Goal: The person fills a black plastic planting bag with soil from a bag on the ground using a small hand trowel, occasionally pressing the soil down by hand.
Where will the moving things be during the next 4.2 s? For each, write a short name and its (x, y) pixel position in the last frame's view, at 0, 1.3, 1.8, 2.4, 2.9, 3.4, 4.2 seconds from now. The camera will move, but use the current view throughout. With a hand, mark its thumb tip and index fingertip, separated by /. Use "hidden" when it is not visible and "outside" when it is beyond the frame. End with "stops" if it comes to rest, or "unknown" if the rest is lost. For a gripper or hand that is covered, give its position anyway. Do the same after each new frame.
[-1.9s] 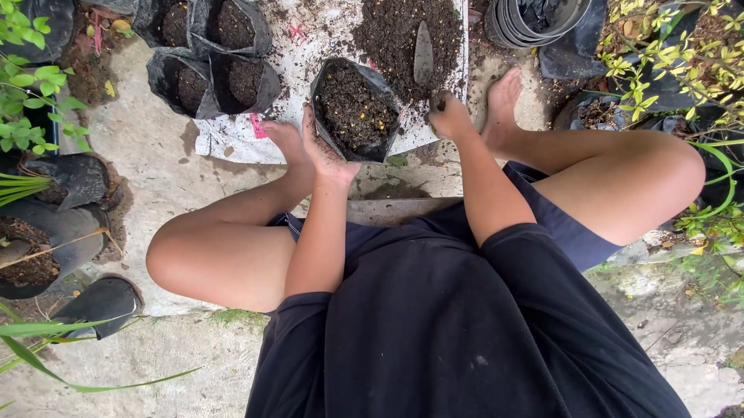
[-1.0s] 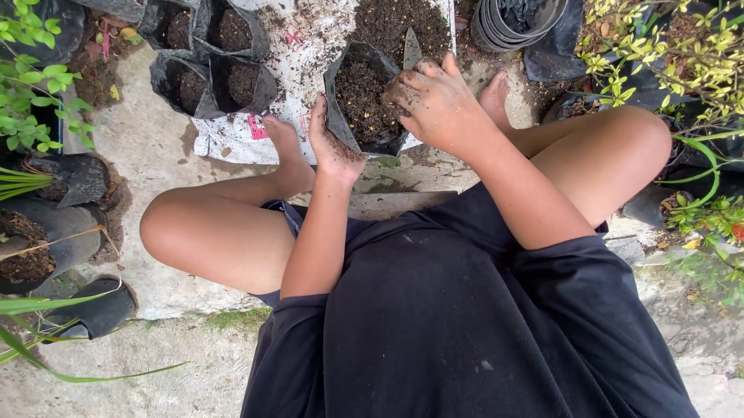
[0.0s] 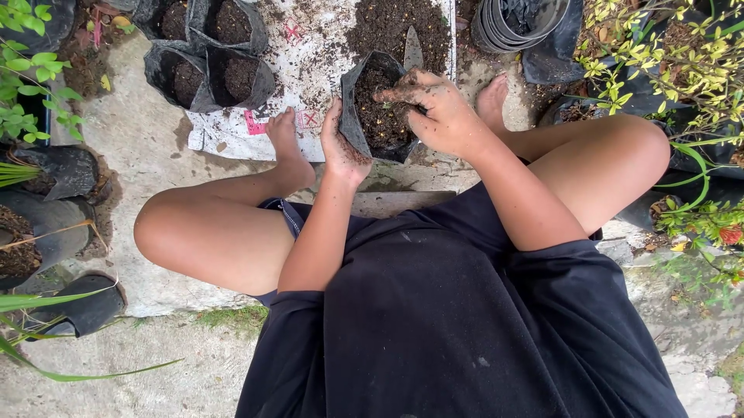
right hand: (416, 114)/(381, 95) (417, 111)/(395, 97) (418, 116)/(393, 101) (415, 116)/(405, 103) (421, 113)/(401, 89) (427, 103)/(405, 94) (496, 37)/(494, 10)

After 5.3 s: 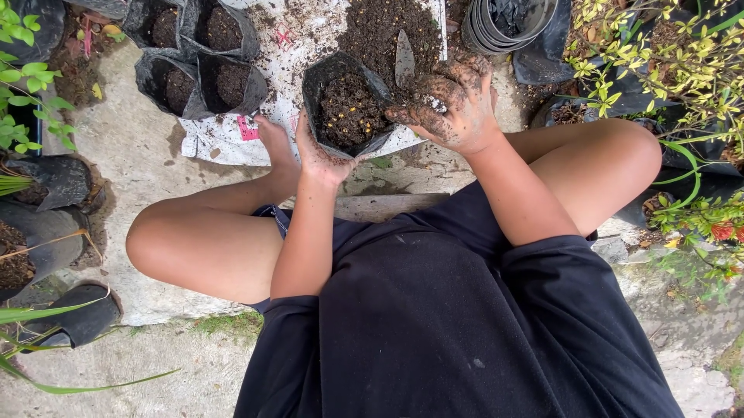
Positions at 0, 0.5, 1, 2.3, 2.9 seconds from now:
black plastic planting bag with soil: (348, 106) (351, 106) (366, 112) (364, 109) (371, 115)
left hand: (306, 107)/(339, 92) (303, 102)/(334, 86) (311, 105)/(342, 89) (311, 103)/(340, 89) (322, 106)/(352, 95)
right hand: (407, 112)/(407, 100) (418, 70)/(433, 55) (409, 92)/(418, 82) (418, 86)/(420, 39) (384, 120)/(397, 49)

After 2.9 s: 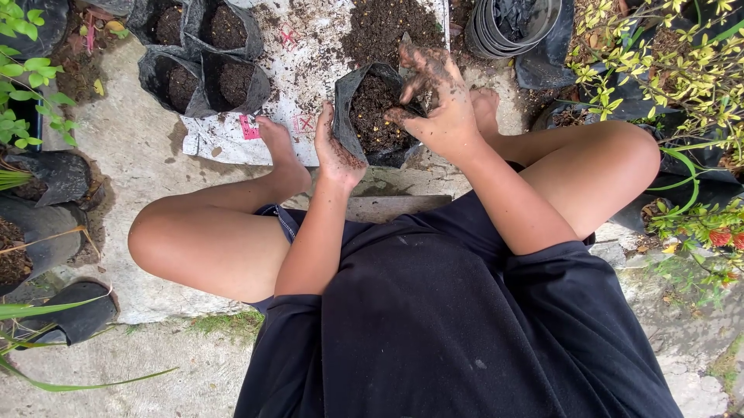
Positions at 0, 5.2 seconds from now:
right hand: (389, 119)/(405, 48) (399, 99)/(420, 87)

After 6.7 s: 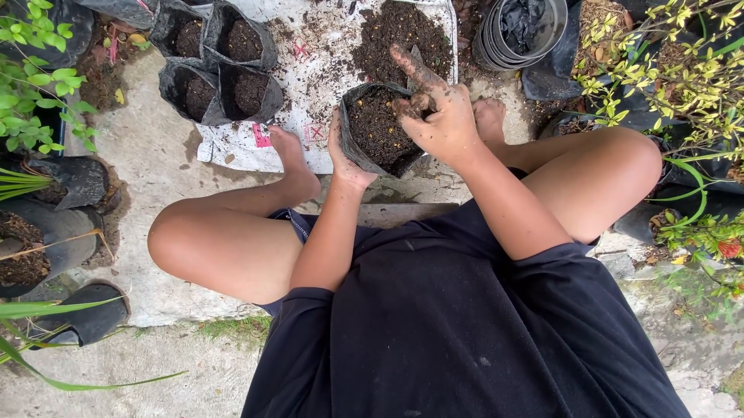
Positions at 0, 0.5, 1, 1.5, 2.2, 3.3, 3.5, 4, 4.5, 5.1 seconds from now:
black plastic planting bag with soil: (381, 128) (379, 124) (376, 124) (378, 124) (381, 124) (379, 124) (378, 124) (375, 124) (391, 134) (396, 142)
left hand: (337, 111)/(370, 99) (335, 110)/(367, 95) (332, 110)/(362, 95) (332, 110)/(363, 94) (334, 110)/(365, 94) (333, 111)/(365, 96) (332, 110)/(363, 95) (329, 112)/(361, 96) (345, 109)/(380, 97) (347, 99)/(392, 93)
right hand: (406, 107)/(394, 54) (406, 120)/(397, 62) (399, 110)/(399, 59) (432, 97)/(416, 46) (418, 105)/(438, 37) (400, 107)/(422, 41) (392, 111)/(428, 40) (398, 109)/(403, 70) (406, 99)/(411, 73) (400, 130)/(397, 120)

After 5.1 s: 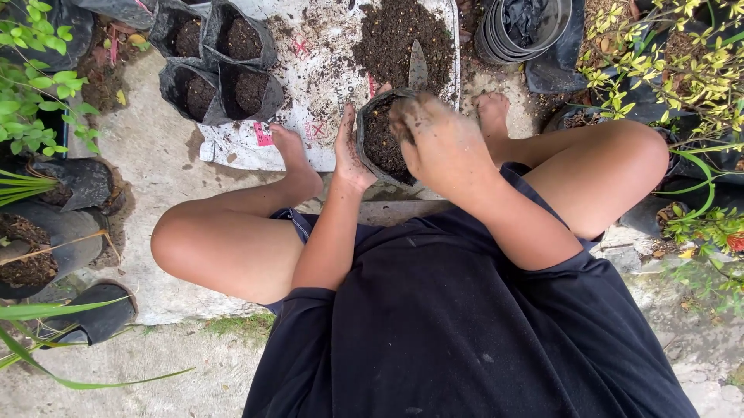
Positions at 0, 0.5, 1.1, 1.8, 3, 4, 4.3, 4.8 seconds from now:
left hand: (347, 95)/(393, 88) (345, 100)/(394, 99) (342, 100)/(387, 93) (347, 104)/(386, 95) (354, 111)/(388, 103) (350, 104)/(390, 99) (348, 103)/(386, 100) (347, 102)/(382, 101)
right hand: (400, 127)/(397, 116) (384, 151)/(385, 151) (386, 141)/(385, 146) (390, 136)/(386, 125) (402, 125)/(403, 117) (400, 129)/(395, 123) (399, 144)/(398, 138) (395, 142)/(407, 161)

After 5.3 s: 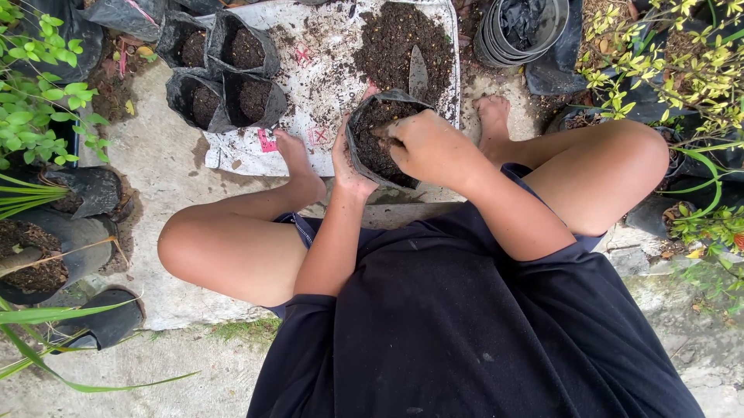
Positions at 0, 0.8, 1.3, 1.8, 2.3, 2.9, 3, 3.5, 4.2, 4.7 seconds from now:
left hand: (342, 104)/(379, 97) (341, 102)/(380, 95) (342, 104)/(382, 96) (336, 117)/(364, 102) (333, 113)/(376, 92) (340, 122)/(379, 111) (339, 123)/(378, 111) (341, 130)/(372, 116) (347, 126)/(373, 120) (351, 125)/(378, 116)
right hand: (390, 138)/(392, 144) (385, 134)/(384, 122) (384, 128)/(380, 122) (401, 104)/(401, 88) (415, 102)/(408, 86) (398, 162)/(389, 153) (389, 161)/(383, 155) (385, 141)/(381, 141) (383, 136)/(380, 138) (386, 144)/(387, 143)

